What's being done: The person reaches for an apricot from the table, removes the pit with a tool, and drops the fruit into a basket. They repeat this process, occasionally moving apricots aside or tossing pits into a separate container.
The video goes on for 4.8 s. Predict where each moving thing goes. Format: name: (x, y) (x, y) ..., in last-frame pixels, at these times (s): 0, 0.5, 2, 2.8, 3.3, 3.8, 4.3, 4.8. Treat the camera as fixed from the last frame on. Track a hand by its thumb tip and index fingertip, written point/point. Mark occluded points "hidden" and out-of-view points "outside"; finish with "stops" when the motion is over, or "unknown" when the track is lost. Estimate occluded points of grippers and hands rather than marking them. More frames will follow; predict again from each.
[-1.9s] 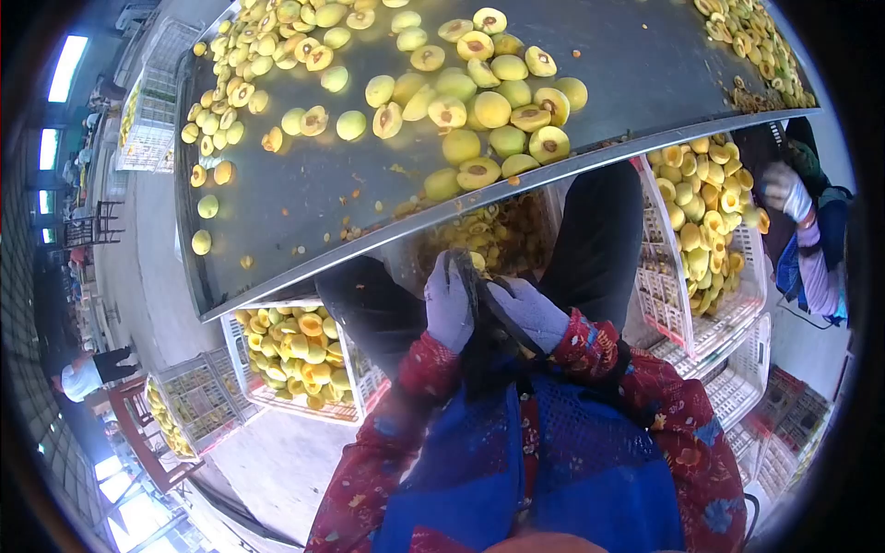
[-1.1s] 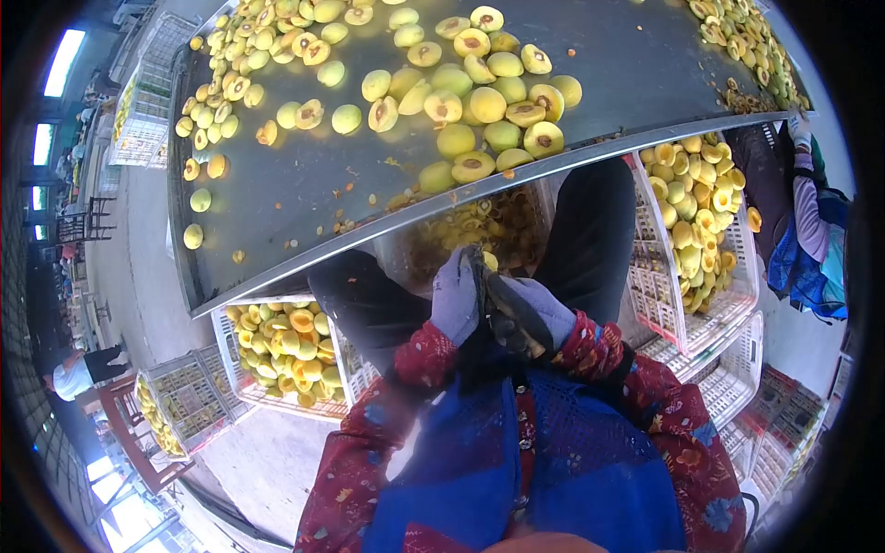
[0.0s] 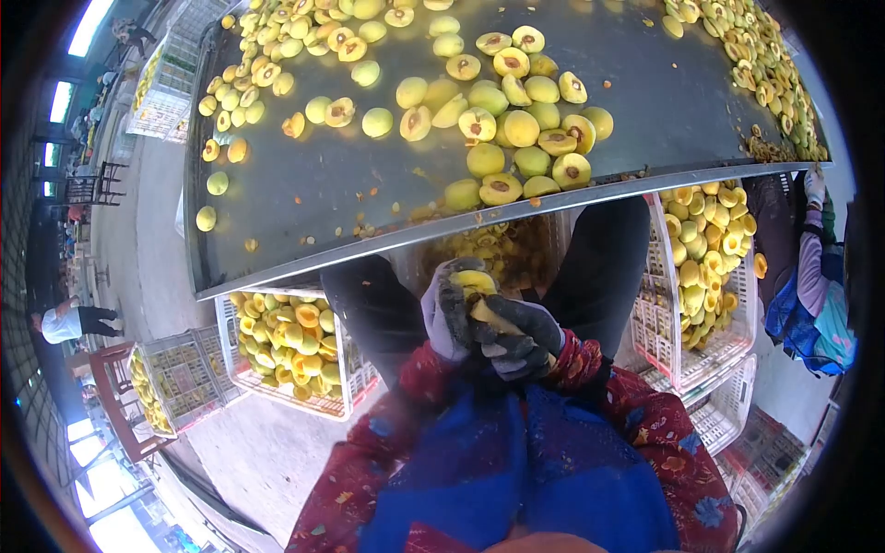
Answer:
wooden-handled pitting tool: (494, 318) (523, 297) (490, 298) (500, 308) (512, 294) (532, 290) (494, 285) (492, 286)
yellow apricot half: (462, 195) (462, 195) (475, 266) (496, 275) hidden hidden hidden hidden
yellow apricot half: (415, 123) (415, 123) (415, 123) (415, 123) (415, 123) (441, 151) (469, 259) (475, 254)
left hand: (448, 278)/(475, 266) (355, 252)/(329, 235) (446, 259)/(457, 243) (469, 266)/(482, 256) (295, 284)/(268, 284) (432, 149)/(419, 135) (440, 242)/(470, 242) (438, 252)/(458, 238)
right hand: (496, 298)/(488, 333) (523, 275)/(509, 298) (487, 322)/(485, 300) (510, 286)/(504, 321) (517, 274)/(503, 303) (532, 280)/(515, 282) (496, 312)/(499, 284) (489, 311)/(497, 276)

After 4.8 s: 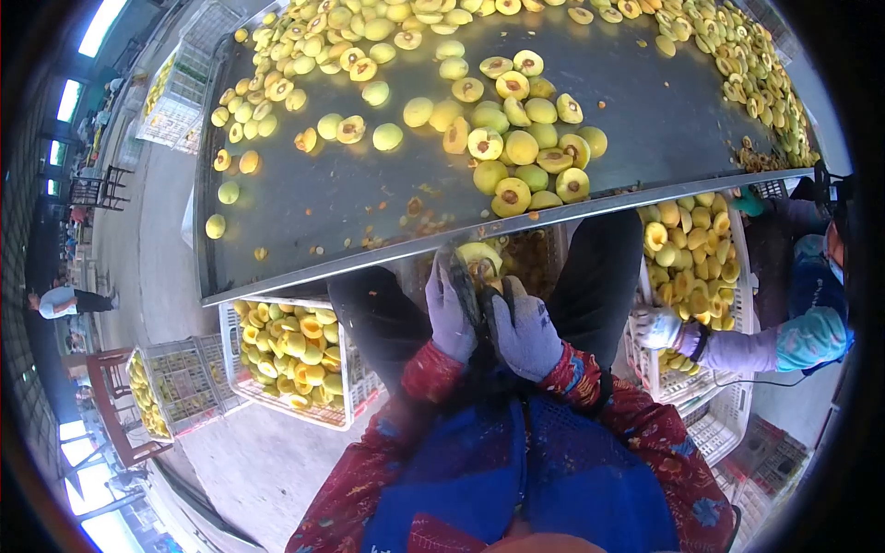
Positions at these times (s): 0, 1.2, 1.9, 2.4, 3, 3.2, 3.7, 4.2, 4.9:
wooden-handled pitting tool: (494, 290) (513, 314) (511, 348) (509, 297) hidden hidden hidden hidden (516, 290)
yellow apricot half: (478, 261) (506, 278) (474, 311) hidden hidden hidden hidden hidden hidden
left hand: (445, 259)/(463, 247) (492, 269)/(496, 260) (455, 313)/(464, 291) (323, 338)/(301, 327) (267, 341)/(247, 327) (247, 345)/(232, 348) (254, 318)/(238, 320) (293, 371)/(268, 367) (354, 363)/(346, 364)
right hand: (492, 313)/(498, 281) (519, 292)/(504, 318) (514, 336)/(495, 368) (522, 275)/(499, 289) (495, 276)/(476, 298) (494, 279)/(478, 296) (442, 328)/(447, 312) (517, 300)/(530, 295) (523, 274)/(514, 287)

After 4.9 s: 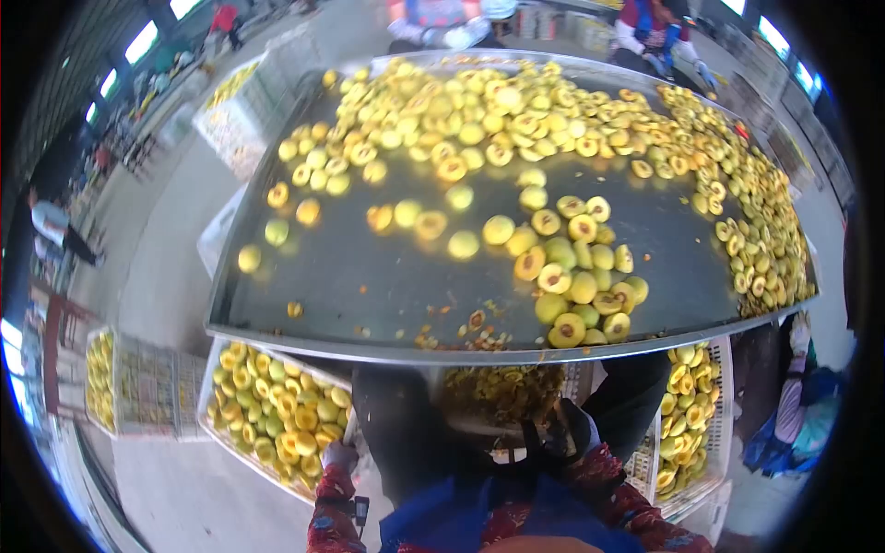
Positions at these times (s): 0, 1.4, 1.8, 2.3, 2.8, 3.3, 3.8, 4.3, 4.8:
wooden-handled pitting tool: (559, 412) (681, 281) (648, 261) (577, 201) (560, 123) (540, 237) (583, 386) (543, 454) (543, 442)
yellow apricot half: hidden hidden hidden hidden hidden hidden (511, 371) (534, 438) (525, 424)
bunch of apricot halves: (578, 274) (578, 274) (578, 274) (578, 274) (535, 259) (515, 286) (525, 294) stops
white plastic basket of pitted apricots: (279, 412) (292, 426) stops
left hand: (353, 447)/(341, 445) (316, 297)/(297, 286) (400, 200)/(376, 199) (492, 168)/(484, 165) (547, 136)/(534, 119) (515, 251)/(510, 228) (516, 371)/(512, 339) (510, 429)/(532, 418) (511, 411)/(529, 405)
right hand: (568, 399)/(556, 409) (670, 282)/(675, 276) (640, 267)/(643, 257) (575, 199)/(571, 192) (550, 128)/(555, 129) (536, 250)/(538, 242) (572, 403)/(587, 380) (536, 469)/(557, 450) (534, 454)/(556, 434)

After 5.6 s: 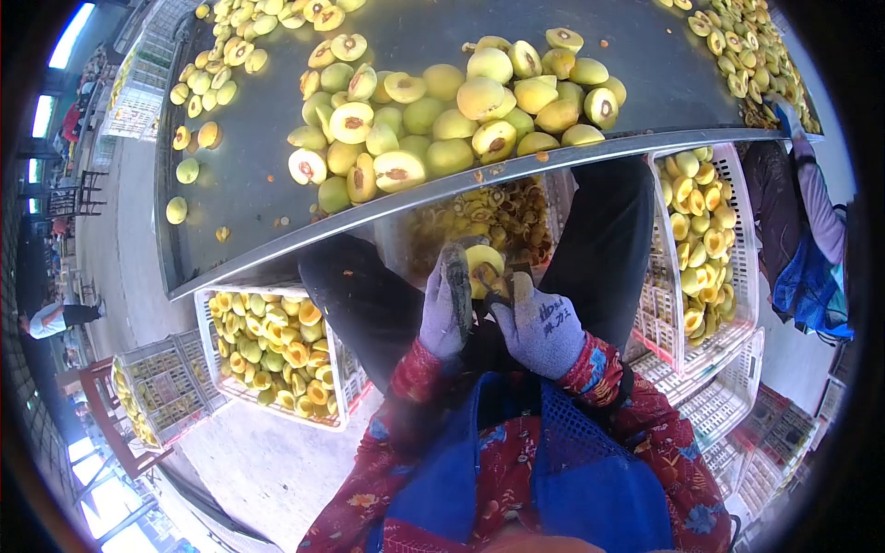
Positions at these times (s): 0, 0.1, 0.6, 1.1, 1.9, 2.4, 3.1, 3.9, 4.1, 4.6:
wooden-handled pitting tool: (498, 285) (498, 288) (498, 279) (500, 278) (523, 263) (531, 270) (521, 249) (504, 274) (493, 282) (488, 292)
yellow apricot half: (400, 171) (400, 171) (400, 171) (400, 171) (400, 171) (388, 169) (404, 211) (459, 257) (462, 268) (470, 268)
left hand: (455, 257)/(480, 244) (456, 256)/(475, 246) (455, 252)/(473, 243) (454, 251)/(477, 245) (281, 308)/(248, 294) (389, 179)/(362, 166) (400, 219)/(400, 183) (427, 255)/(440, 236) (428, 262)/(447, 243) (443, 263)/(456, 250)
right hand: (496, 308)/(515, 291) (496, 307)/(511, 292) (496, 299)/(509, 285) (501, 299)/(506, 279) (534, 242)/(513, 266) (525, 264)/(516, 269) (502, 256)/(503, 243) (497, 290)/(511, 269) (489, 307)/(506, 282) (483, 320)/(493, 304)

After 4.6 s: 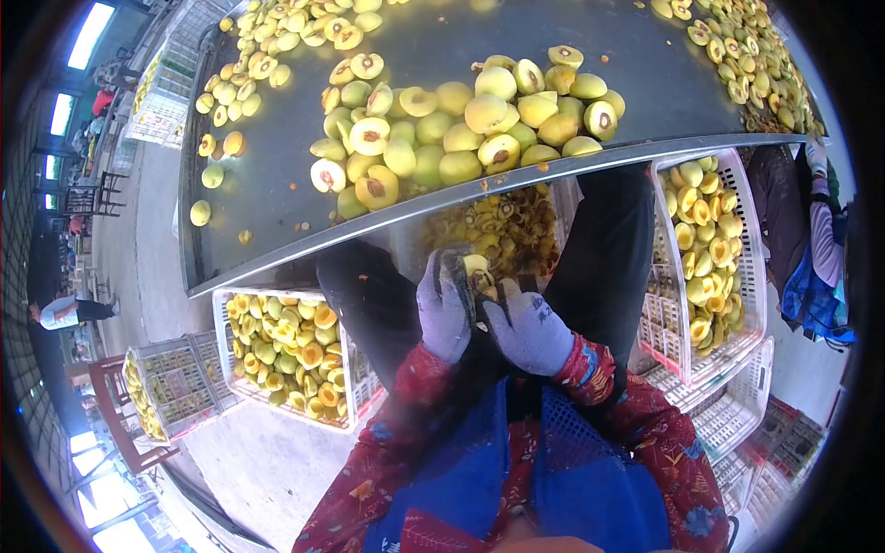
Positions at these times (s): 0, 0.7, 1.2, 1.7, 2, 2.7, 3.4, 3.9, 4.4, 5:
wooden-handled pitting tool: (491, 292) (500, 292) (506, 305) (526, 314) (514, 294) (511, 287) (542, 280) (499, 263) (512, 277) (561, 289)
yellow apricot half: (476, 270) (486, 270) (495, 280) (507, 275) (508, 276) (498, 274) hidden hidden hidden hidden
pale yellow apricot half: (328, 176) (328, 176) (328, 176) (328, 176) (328, 176) (328, 176) (328, 176) (367, 216) (489, 253) (536, 246)
left hand: (450, 263)/(462, 252) (460, 264)/(465, 251) (477, 268)/(477, 259) (488, 262)/(503, 256) (498, 263)/(507, 262) (488, 258)/(497, 264) (315, 184)/(290, 167) (375, 235)/(369, 215) (457, 246)/(469, 238) (515, 237)/(530, 226)
right hand: (486, 318)/(496, 303) (495, 311)/(498, 302) (500, 307)/(497, 315) (531, 289)/(509, 310) (505, 302)/(505, 304) (496, 311)/(507, 301) (523, 247)/(524, 270) (504, 287)/(501, 265) (507, 298)/(525, 280) (561, 268)/(550, 294)

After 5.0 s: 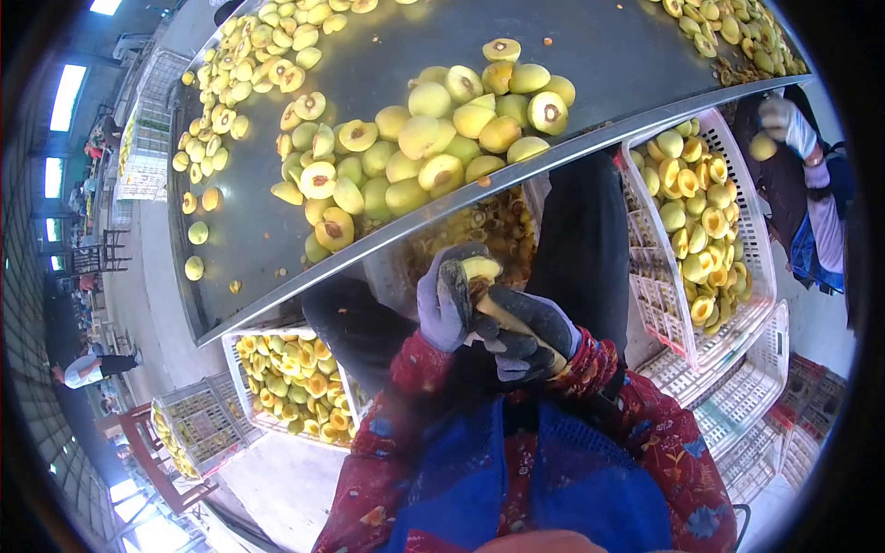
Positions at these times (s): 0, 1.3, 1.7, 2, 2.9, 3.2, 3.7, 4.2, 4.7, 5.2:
wooden-handled pitting tool: (505, 317) (452, 284) (471, 279) (480, 280) (509, 337) (504, 336) (493, 305) (500, 312) (465, 306) (475, 329)
golden apricot half: (333, 228) (416, 263) (450, 261) (463, 259) (480, 279) (486, 285) (344, 320) hidden hidden hidden
yellow apricot half: (348, 195) (348, 195) (348, 195) (348, 195) (348, 195) (348, 195) (348, 195) (349, 170) (439, 277) (458, 281)
left hand: (450, 270)/(473, 251) (390, 261)/(403, 239) (415, 257)/(422, 240) (428, 255)/(445, 244) (451, 271)/(466, 264) (463, 279)/(470, 272) (323, 320)/(325, 312) (366, 174)/(339, 172) (399, 288)/(415, 255) (423, 288)/(435, 263)
right hand: (505, 293)/(491, 324) (454, 310)/(467, 286) (466, 309)/(478, 291) (478, 312)/(480, 294) (501, 302)/(491, 328) (493, 300)/(489, 338) (492, 278)/(478, 314) (489, 285)/(473, 312) (468, 330)/(478, 299) (462, 335)/(464, 327)

